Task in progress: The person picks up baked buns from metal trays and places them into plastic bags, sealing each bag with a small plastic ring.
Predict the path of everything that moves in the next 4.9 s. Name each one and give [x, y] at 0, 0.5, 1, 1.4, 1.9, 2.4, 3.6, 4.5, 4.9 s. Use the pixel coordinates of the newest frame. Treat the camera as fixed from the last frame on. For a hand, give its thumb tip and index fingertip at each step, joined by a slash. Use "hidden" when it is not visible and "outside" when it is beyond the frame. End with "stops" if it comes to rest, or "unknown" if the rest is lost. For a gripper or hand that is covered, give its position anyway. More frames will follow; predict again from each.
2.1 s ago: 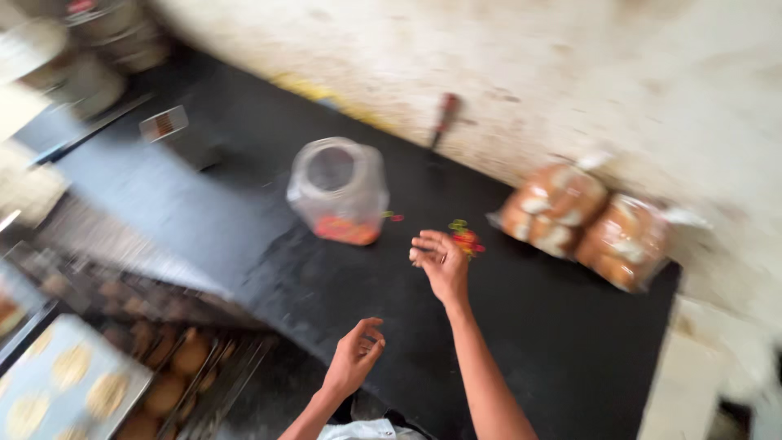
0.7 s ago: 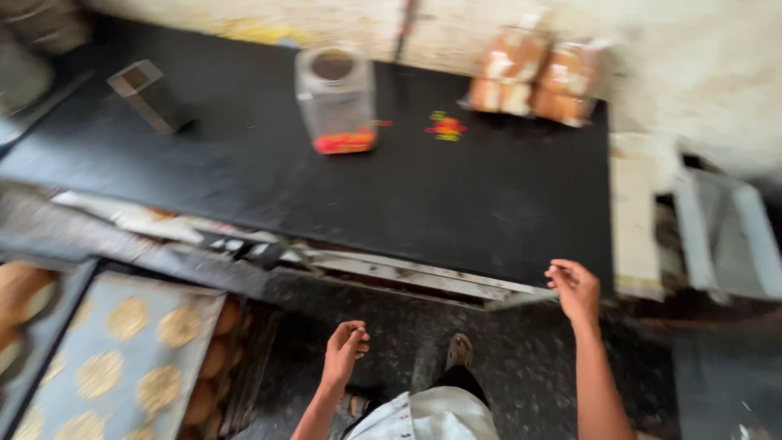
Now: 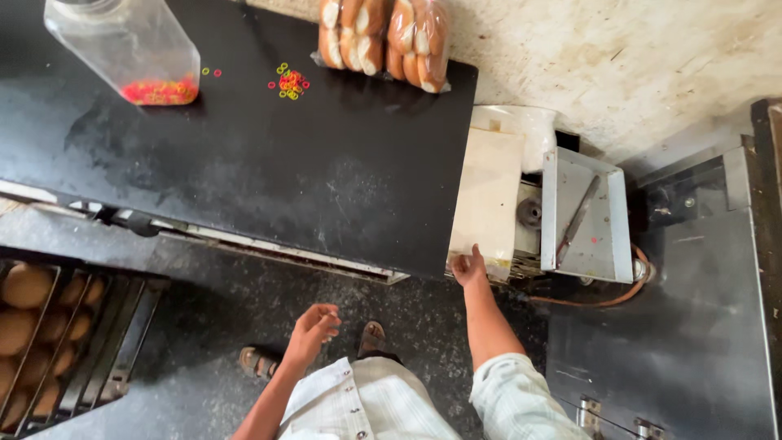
clear plastic bag: hidden [477, 243] [487, 233] [477, 228] [576, 298] [412, 305] [54, 370] outside outside
left hand: [330, 314]/[335, 312] [340, 324]/[344, 320] [429, 326]/[433, 323] [481, 251]/[479, 244] [481, 222]/[476, 228] [386, 287]/[385, 290] outside outside outside
right hand: [479, 236]/[464, 246] [474, 232]/[479, 217] [479, 231]/[476, 236] [472, 240]/[473, 237] [645, 318]/[659, 325] [389, 267]/[384, 239] [146, 353]/[117, 340] outside outside

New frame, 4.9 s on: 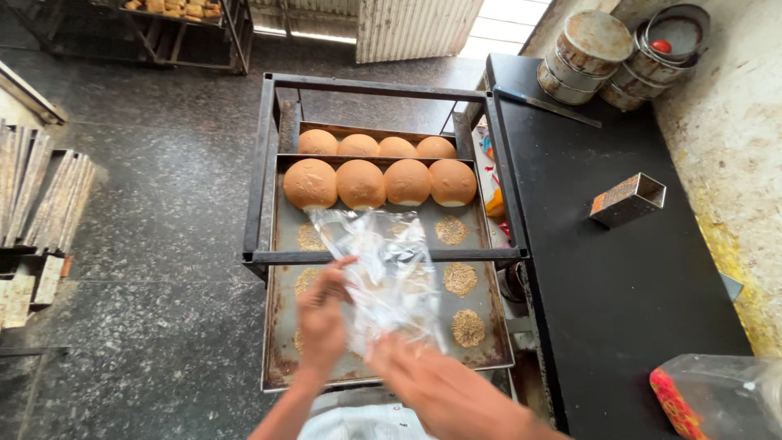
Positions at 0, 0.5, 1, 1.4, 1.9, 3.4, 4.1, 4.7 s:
clear plastic bag: [381, 275] [279, 316] [302, 306] [321, 299] [342, 320] [344, 359] [380, 310] [354, 337]
round baked bun: [452, 182] [448, 188] [446, 178] [458, 186] [455, 147] [366, 296] [365, 225] [330, 270]
round baked bun: [407, 182] [407, 182] [407, 182] [407, 182] [407, 182] [410, 179] [394, 217] [340, 260]
left hand: [343, 275]/[356, 274] [316, 360]/[335, 350] [391, 317]/[392, 297] [383, 264]/[379, 244] [388, 398]/[395, 380] [348, 293]/[358, 293] [350, 232]/[365, 219] [304, 270]/[324, 256]
right hand: [419, 377]/[399, 356] [434, 201]/[459, 164] [434, 200]/[450, 154] [444, 199]/[464, 163] [447, 163]/[468, 121] [399, 202]/[415, 153] [377, 254]/[403, 178] [369, 193]/[388, 154]

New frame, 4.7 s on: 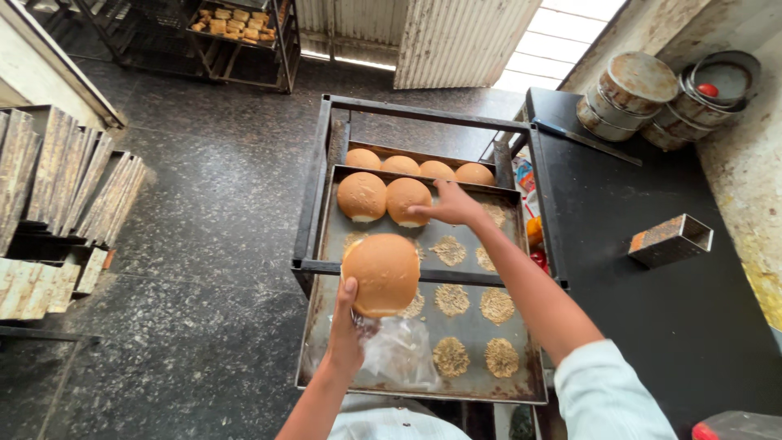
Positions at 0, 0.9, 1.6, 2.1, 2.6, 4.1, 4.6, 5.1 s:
clear plastic bag: [391, 352] [389, 335] outside outside outside outside outside outside
round baked bun: [374, 284] [371, 252] outside outside outside outside outside outside
round baked bun: [381, 274] [397, 256] outside outside outside outside outside outside
round baked bun: [409, 202] [464, 202] outside outside outside outside outside outside
left hand: [350, 281]/[366, 269] [369, 261]/[370, 241] outside outside outside outside outside outside
right hand: [410, 210]/[431, 174] [453, 233]/[470, 175] outside outside outside outside outside outside

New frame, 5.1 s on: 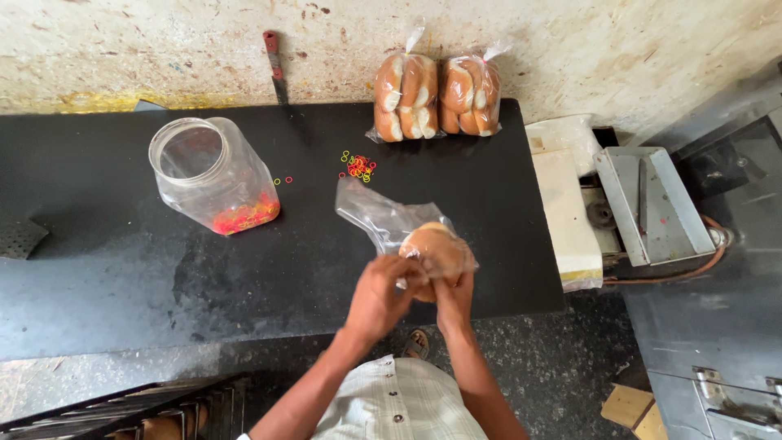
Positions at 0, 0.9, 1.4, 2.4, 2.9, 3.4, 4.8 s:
clear plastic bag: [397, 230] [440, 252] [438, 242] hidden hidden hidden [404, 254]
round baked bun: [429, 233] [411, 218] [408, 210] hidden hidden hidden hidden
round baked bun: [431, 247] [431, 213] [427, 201] hidden hidden hidden hidden
round baked bun: [434, 265] [447, 209] [443, 193] hidden hidden hidden hidden
left hand: [418, 285]/[418, 274] [437, 319]/[431, 319] [426, 308]/[422, 296] outside outside outside outside
right hand: [429, 263]/[453, 242] [400, 222]/[442, 197] [403, 226]/[444, 188] outside outside outside outside

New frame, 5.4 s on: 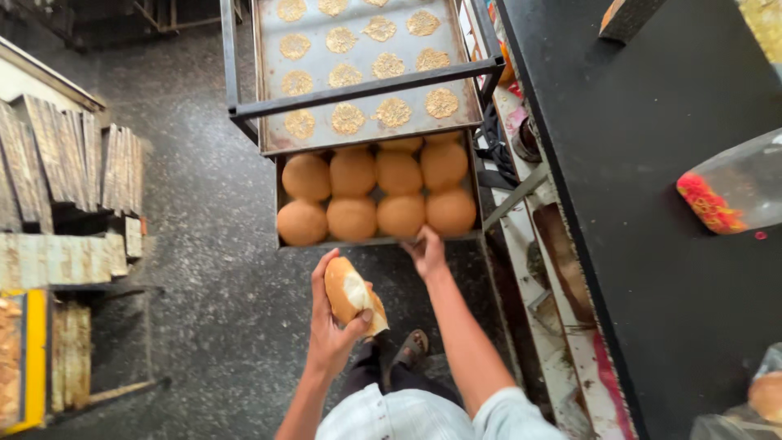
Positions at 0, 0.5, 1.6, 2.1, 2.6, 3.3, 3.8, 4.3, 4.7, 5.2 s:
round baked bun: [353, 296] outside [334, 362] [323, 212] [327, 160] [375, 97] [354, 89] [308, 113] [302, 117] [414, 182]
round baked bun: [451, 211] [515, 401] [462, 71] [453, 70] [461, 76] [391, 76] [373, 82] [331, 110] [326, 111] [442, 207]
round baked bun: [401, 215] [443, 403] [386, 83] [378, 72] [378, 72] hidden hidden [403, 86] [420, 61] [467, 239]
metal baking tray of buns: [376, 193] [418, 329] [339, 21] [328, 15] stops
left hand: [369, 313]/[334, 254] outside/[462, 408] [374, 389]/[376, 276] [351, 262]/[374, 174] [323, 153]/[375, 150] [358, 79]/[402, 73] [342, 86]/[376, 76] [282, 102]/[325, 95] [278, 108]/[318, 100] [430, 206]/[455, 189]
right hand: [418, 227]/[413, 221] [483, 422]/[462, 390] [428, 102]/[420, 98] [423, 113]/[417, 124] [449, 110]/[474, 46] [355, 101]/[404, 28] [343, 118]/[389, 46] [381, 115]/[424, 56] [405, 83]/[444, 28] [426, 246]/[518, 207]

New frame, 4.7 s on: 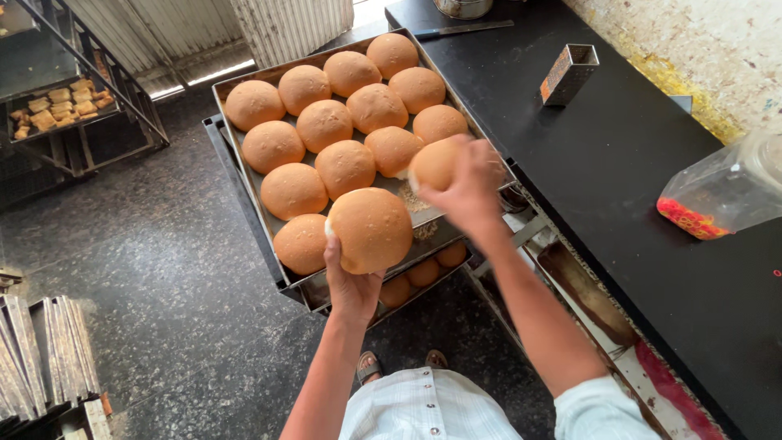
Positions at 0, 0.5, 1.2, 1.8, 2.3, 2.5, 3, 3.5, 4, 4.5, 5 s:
round baked bun: [363, 243] [498, 287] outside outside outside outside outside outside outside outside outside
round baked bun: [369, 229] [520, 296] outside outside outside outside outside outside outside outside outside
round baked bun: [440, 167] [550, 320] outside outside outside outside outside outside outside outside outside
left hand: [330, 237]/[351, 217] [504, 297]/[502, 270] outside outside outside outside outside outside outside outside outside
right hand: [428, 187]/[456, 140] [541, 343]/[590, 284] outside outside outside outside outside outside outside outside outside

